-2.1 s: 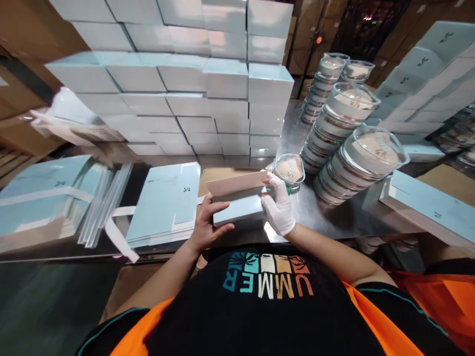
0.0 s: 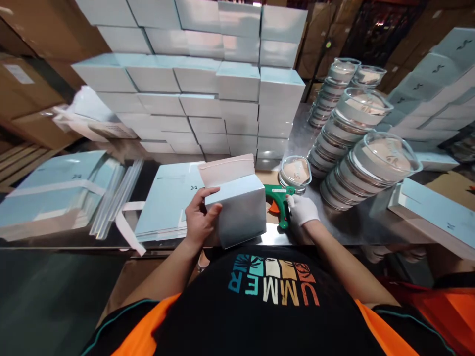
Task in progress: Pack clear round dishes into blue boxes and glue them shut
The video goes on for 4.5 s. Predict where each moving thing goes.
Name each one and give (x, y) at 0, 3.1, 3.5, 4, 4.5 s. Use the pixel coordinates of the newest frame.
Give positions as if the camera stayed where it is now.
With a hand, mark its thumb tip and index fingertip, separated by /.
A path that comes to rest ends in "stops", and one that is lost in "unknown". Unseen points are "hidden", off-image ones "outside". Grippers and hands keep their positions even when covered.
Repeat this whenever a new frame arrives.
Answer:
light blue box: (237, 208) (86, 42) stops
light blue box: (172, 199) (178, 197) (193, 173) (249, 181) (247, 187)
left hand: (221, 203)/(218, 191) (170, 199)/(156, 193) (180, 171)/(175, 171) (249, 198)/(218, 157) (241, 212)/(219, 175)
right hand: (282, 193)/(285, 206) (274, 207)/(271, 201) (264, 201)/(262, 190) (284, 206)/(264, 170) (279, 182)/(263, 172)

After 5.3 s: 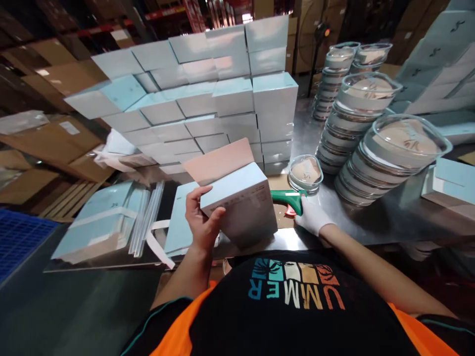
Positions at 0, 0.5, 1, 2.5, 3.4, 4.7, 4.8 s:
light blue box: (239, 203) (248, 206) (256, 202) (265, 212) (197, 136) (262, 218) (261, 216)
green hot glue gun: (289, 200) (286, 200) (280, 200) (297, 206) stops
clear round dish: (305, 172) (305, 172) (305, 172) (305, 172) (304, 174) (263, 220) (263, 216)
left hand: (221, 207)/(208, 189) (234, 205)/(219, 187) (255, 212)/(236, 192) (249, 213)/(248, 198) (189, 180)/(149, 145) (252, 239)/(241, 218) (250, 238)/(239, 215)

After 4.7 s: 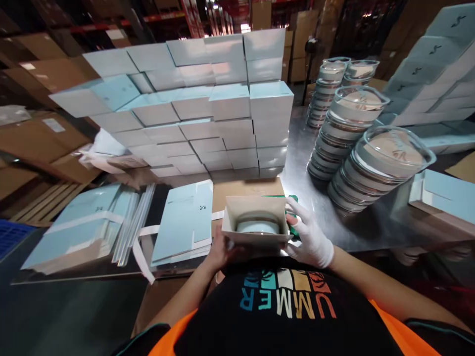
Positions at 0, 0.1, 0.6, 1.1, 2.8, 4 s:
light blue box: (256, 224) (254, 223) (251, 228) (230, 218) (246, 211) (230, 213)
green hot glue gun: (292, 213) (292, 213) (285, 206) (281, 203) (286, 205) (280, 196)
left hand: (245, 246)/(235, 224) (243, 245)/(232, 220) (246, 245)/(237, 224) (221, 223)/(214, 211) (231, 209)/(226, 199) (241, 225)/(241, 204)
right hand: (279, 241)/(288, 217) (277, 236)/(279, 211) (278, 210)/(278, 191) (285, 219)/(287, 202) (289, 190)/(288, 196) (266, 222)/(263, 201)

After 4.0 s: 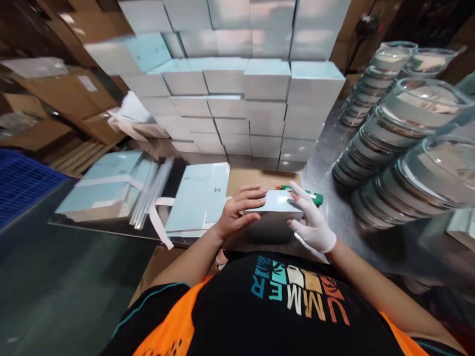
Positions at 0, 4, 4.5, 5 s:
light blue box: (272, 213) (180, 43) stops
light blue box: (200, 197) (203, 186) (273, 204) (292, 200)
left hand: (260, 219)/(263, 197) (193, 186)/(182, 184) (256, 211)/(253, 183) (270, 214)/(257, 184)
right hand: (285, 221)/(284, 198) (322, 232)/(309, 207) (312, 215)/(287, 180) (307, 193)/(297, 187)

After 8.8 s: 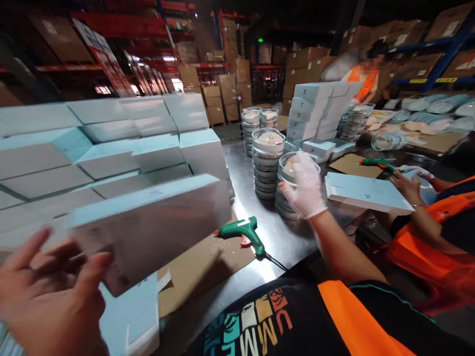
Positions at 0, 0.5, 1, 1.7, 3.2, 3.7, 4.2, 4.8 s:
light blue box: hidden hidden hidden (210, 242) (184, 249) (189, 252) (185, 259) (189, 269)
green hot glue gun: (243, 230) (243, 230) (243, 230) (243, 230) hidden (239, 209) (239, 232) (233, 232)
clear round dish: (295, 168) (299, 161) (280, 160) hidden hidden hidden hidden hidden
right hand: (277, 188)/(283, 166) (302, 166)/(299, 167) (303, 158)/(299, 161) (229, 254)/(229, 215) unknown

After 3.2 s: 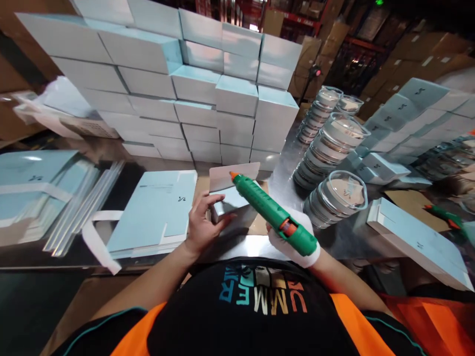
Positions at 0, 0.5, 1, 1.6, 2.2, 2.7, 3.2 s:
light blue box: (234, 198) (235, 202) (232, 206) (232, 216) (235, 214) (254, 172) (193, 56)
green hot glue gun: hidden (289, 189) (271, 208) (272, 206) stops
left hand: (233, 212)/(222, 198) (230, 211)/(219, 197) (218, 206)/(212, 193) (219, 212)/(208, 199) (217, 219)/(211, 184) (229, 184)/(229, 179) (171, 65)/(182, 90)

